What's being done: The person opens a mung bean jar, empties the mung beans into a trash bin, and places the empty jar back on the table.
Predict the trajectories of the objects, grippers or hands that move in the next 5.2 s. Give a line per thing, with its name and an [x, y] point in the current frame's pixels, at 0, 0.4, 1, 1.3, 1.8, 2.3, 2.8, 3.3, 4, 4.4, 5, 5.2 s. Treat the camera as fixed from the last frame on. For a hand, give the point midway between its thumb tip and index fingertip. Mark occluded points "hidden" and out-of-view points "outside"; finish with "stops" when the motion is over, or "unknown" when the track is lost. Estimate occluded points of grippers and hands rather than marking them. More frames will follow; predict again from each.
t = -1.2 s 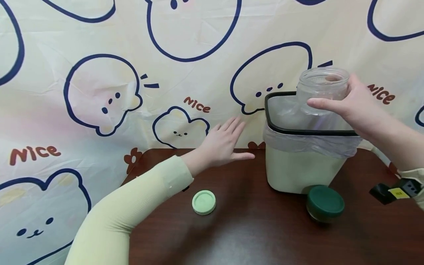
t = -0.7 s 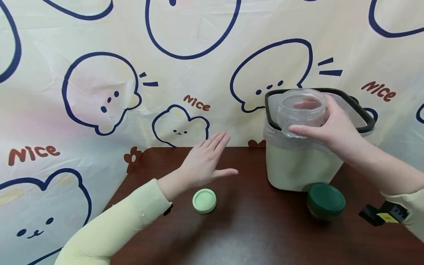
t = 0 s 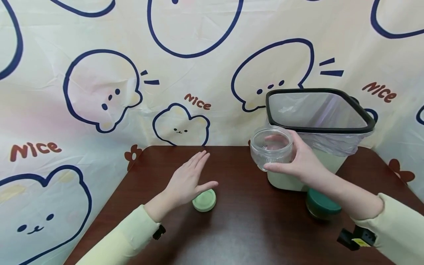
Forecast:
empty clear plastic jar: [272, 148] [257, 159] [245, 168] [241, 172] [234, 170] [228, 170] [223, 167] stops
right hand: [264, 147] [252, 159] [239, 170] [235, 173] [229, 171] [224, 169] [219, 167] [219, 166] [223, 165] [228, 162] [238, 170] [244, 173]

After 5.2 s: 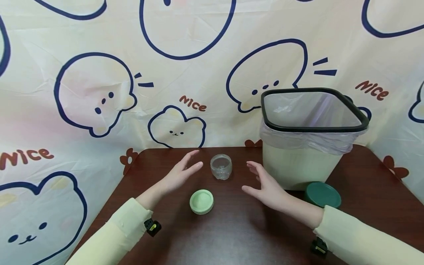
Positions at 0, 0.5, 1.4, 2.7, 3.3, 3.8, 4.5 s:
clear jar of mung beans: [320, 210] [320, 210] [320, 210] [321, 208] [318, 208] [318, 207] [306, 201]
dark green jar lid: [323, 195] [323, 195] [323, 195] [322, 197] [320, 196] [319, 196] [305, 190]
right hand: [241, 174] [262, 176] [300, 183] [325, 195] [311, 200] [314, 200] [299, 194]

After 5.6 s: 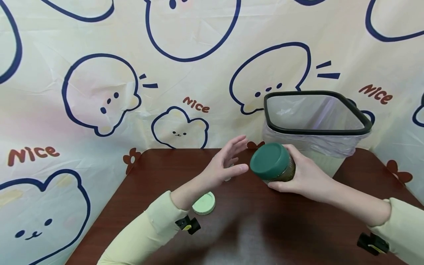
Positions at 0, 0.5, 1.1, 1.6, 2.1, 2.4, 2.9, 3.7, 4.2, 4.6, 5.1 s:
clear jar of mung beans: [282, 168] [272, 162] [271, 163] [270, 162] [270, 162] [268, 162] [270, 163] stops
dark green jar lid: [269, 160] [256, 156] [254, 157] [253, 156] [254, 157] [253, 155] [254, 158] stops
left hand: [243, 149] [246, 150] [250, 157] [250, 157] [252, 158] [250, 157] [248, 159] [248, 159] [251, 157] [251, 157] [249, 160]
right hand: [268, 165] [257, 161] [255, 163] [254, 162] [254, 163] [253, 162] [254, 163] [251, 167] stops

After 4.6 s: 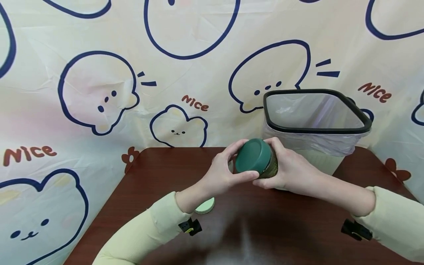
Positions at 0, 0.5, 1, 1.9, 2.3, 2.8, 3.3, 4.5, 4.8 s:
clear jar of mung beans: [268, 163] [270, 165] [269, 165] [270, 165] [272, 167] [273, 167] [274, 166] [276, 170] [278, 169]

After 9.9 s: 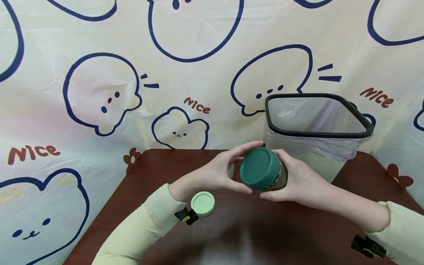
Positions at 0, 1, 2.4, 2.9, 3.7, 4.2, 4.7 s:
clear jar of mung beans: [279, 174] [278, 177] [269, 173] [277, 172] [280, 173] [281, 173] [287, 172]
dark green jar lid: [259, 168] [259, 170] [242, 156] [233, 176] [241, 205] [240, 209] [238, 210]
left hand: [252, 165] [257, 170] [238, 155] [232, 176] [236, 206] [235, 208] [233, 209]
right hand: [257, 174] [258, 177] [260, 174] [268, 173] [273, 173] [273, 174] [280, 173]

